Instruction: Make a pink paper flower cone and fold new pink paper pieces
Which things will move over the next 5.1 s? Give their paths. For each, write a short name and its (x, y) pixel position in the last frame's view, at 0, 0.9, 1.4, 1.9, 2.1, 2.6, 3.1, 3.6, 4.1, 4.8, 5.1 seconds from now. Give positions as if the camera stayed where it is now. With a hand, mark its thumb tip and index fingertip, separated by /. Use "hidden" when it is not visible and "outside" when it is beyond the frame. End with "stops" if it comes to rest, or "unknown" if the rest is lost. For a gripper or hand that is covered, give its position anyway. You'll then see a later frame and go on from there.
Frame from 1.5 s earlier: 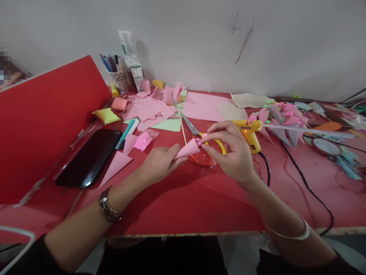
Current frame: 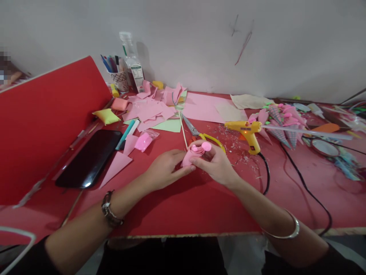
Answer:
pink paper flower cone: (192, 155) (184, 147) (180, 142) (176, 137) (185, 143) (186, 153) (182, 153) (183, 153) (184, 151) stops
left hand: (195, 166)/(194, 165) (185, 152)/(195, 164) (186, 148)/(191, 165) (181, 143)/(183, 157) (188, 152)/(186, 164) (187, 158)/(187, 166) (183, 155)/(176, 168) (183, 156)/(176, 169) (184, 158)/(173, 169) (183, 157)/(171, 163) (184, 154)/(171, 160)
right hand: (189, 159)/(190, 150) (188, 161)/(195, 166) (186, 159)/(186, 162) (206, 139)/(206, 146) (205, 139)/(205, 141) (207, 141)/(205, 137) (204, 142)/(201, 142) (195, 149)/(192, 147) (196, 146)/(192, 145) (196, 148)/(196, 151) (198, 150)/(194, 148)

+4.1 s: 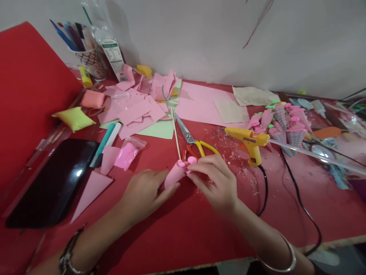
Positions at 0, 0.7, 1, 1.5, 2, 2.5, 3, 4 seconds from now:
pink paper flower cone: (176, 174) (177, 174) (177, 173) (179, 188) (178, 197) (178, 198) (184, 195) (187, 170)
left hand: (176, 181)/(163, 191) (175, 180)/(161, 183) (176, 179)/(161, 180) (179, 190)/(177, 178) (181, 184)/(178, 182) (178, 181)/(176, 185) (182, 191)/(178, 190) (181, 189)/(182, 190)
right hand: (190, 171)/(186, 171) (191, 172)/(190, 174) (193, 173)/(189, 174) (185, 208)/(188, 175) (177, 211)/(175, 191) (178, 209)/(167, 197) (175, 224)/(169, 189) (182, 180)/(179, 178)

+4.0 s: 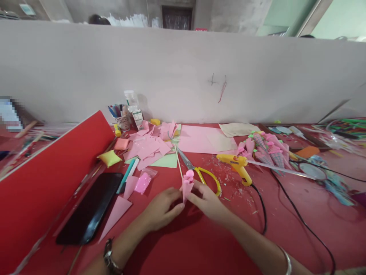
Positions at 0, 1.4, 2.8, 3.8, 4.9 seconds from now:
pink paper flower cone: (187, 187) (176, 195) (178, 201) (180, 179) (185, 190)
left hand: (184, 203)/(186, 207) (168, 181)/(168, 179) (168, 187)/(173, 192) (177, 191)/(174, 193) (184, 199)/(182, 203)
right hand: (184, 194)/(182, 194) (179, 211)/(186, 204) (195, 183)/(192, 183) (194, 183)/(191, 178) (194, 188)/(191, 190)

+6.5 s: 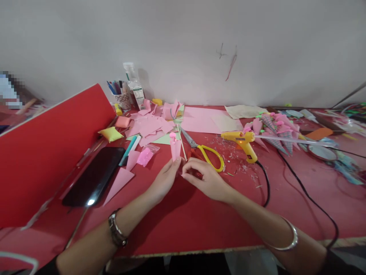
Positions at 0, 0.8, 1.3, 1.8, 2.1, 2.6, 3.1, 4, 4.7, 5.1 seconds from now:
pink paper flower cone: (176, 150) (182, 154) (183, 155) (185, 157) (186, 159) (188, 160) (188, 161) (188, 160) (177, 150) (176, 150)
left hand: (179, 157)/(184, 166) (186, 164)/(189, 169) (187, 165)/(194, 165) (189, 168)/(194, 170) (189, 168)/(192, 173) (191, 170)/(190, 176) (191, 170)/(191, 175) (190, 169)/(190, 173) (182, 156)/(183, 172) (183, 157)/(185, 167)
right hand: (183, 175)/(184, 179) (194, 158)/(191, 159) (199, 153)/(198, 150) (202, 154)/(199, 150) (200, 155)/(200, 155) (197, 158)/(197, 158) (196, 160)/(197, 161) (196, 158)/(197, 158) (185, 171)/(188, 165) (180, 178)/(178, 176)

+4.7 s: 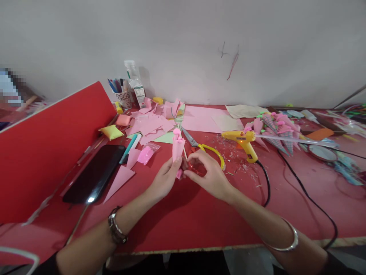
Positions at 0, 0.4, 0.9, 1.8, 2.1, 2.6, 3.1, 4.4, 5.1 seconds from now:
pink paper flower cone: (178, 149) (177, 148) (178, 148) (181, 150) (182, 151) (184, 152) (184, 152) (191, 159) (191, 159)
left hand: (183, 155)/(183, 171) (184, 155)/(186, 166) (183, 157)/(189, 165) (184, 158)/(186, 171) (185, 160)/(186, 172) (186, 160)/(189, 173) (187, 160)/(187, 173) (193, 167)/(193, 184) (194, 167)/(193, 184)
right hand: (186, 169)/(188, 164) (181, 176)/(178, 175) (181, 177)/(179, 177) (193, 162)/(196, 165) (198, 156)/(195, 155) (200, 155)/(200, 154) (202, 153)/(197, 154) (207, 155)/(201, 151) (203, 157)/(196, 154)

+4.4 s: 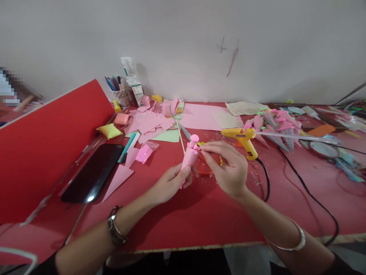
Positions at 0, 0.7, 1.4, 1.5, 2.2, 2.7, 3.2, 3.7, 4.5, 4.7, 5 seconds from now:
pink paper flower cone: (190, 157) (190, 157) (190, 158) (190, 158) (172, 144) (173, 144) (177, 145) (186, 152) (187, 152) (188, 153) (189, 155)
small lump of bright pink clay: hidden hidden hidden hidden (178, 171) (179, 174) (178, 174) (182, 182) (181, 184) (181, 185) (180, 187)
left hand: (192, 166)/(192, 182) (193, 165)/(191, 182) (193, 168)/(189, 182) (193, 167)/(189, 182) (178, 153)/(181, 166) (178, 154)/(180, 170) (181, 154)/(179, 170) (189, 160)/(183, 179) (190, 161)/(184, 179) (191, 162)/(183, 180) (192, 164)/(185, 182)
right hand: (206, 152)/(199, 149) (201, 155)/(195, 152) (201, 153)/(197, 153) (202, 153)/(198, 152) (180, 175)/(179, 173) (180, 175)/(179, 179) (193, 155)/(193, 162) (202, 149)/(199, 144) (206, 148)/(208, 145) (204, 150)/(205, 148) (202, 152)/(201, 151)

